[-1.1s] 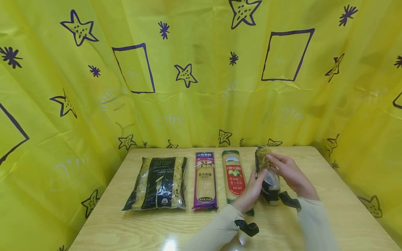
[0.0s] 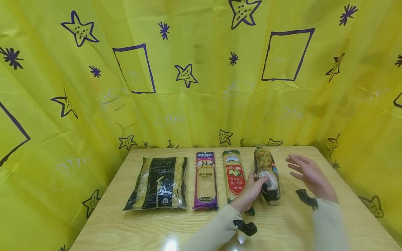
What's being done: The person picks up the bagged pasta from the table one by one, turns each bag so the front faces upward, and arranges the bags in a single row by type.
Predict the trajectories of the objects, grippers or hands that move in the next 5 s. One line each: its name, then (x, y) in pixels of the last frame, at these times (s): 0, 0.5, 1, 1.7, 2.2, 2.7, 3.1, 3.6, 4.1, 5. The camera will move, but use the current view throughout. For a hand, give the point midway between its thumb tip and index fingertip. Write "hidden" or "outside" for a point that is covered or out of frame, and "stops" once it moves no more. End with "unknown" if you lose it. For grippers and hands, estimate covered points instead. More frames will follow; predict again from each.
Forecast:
right hand: (293, 156) (292, 162) (283, 167) (279, 167) (276, 169) (271, 170) (273, 167) (279, 163) (288, 160) (293, 158)

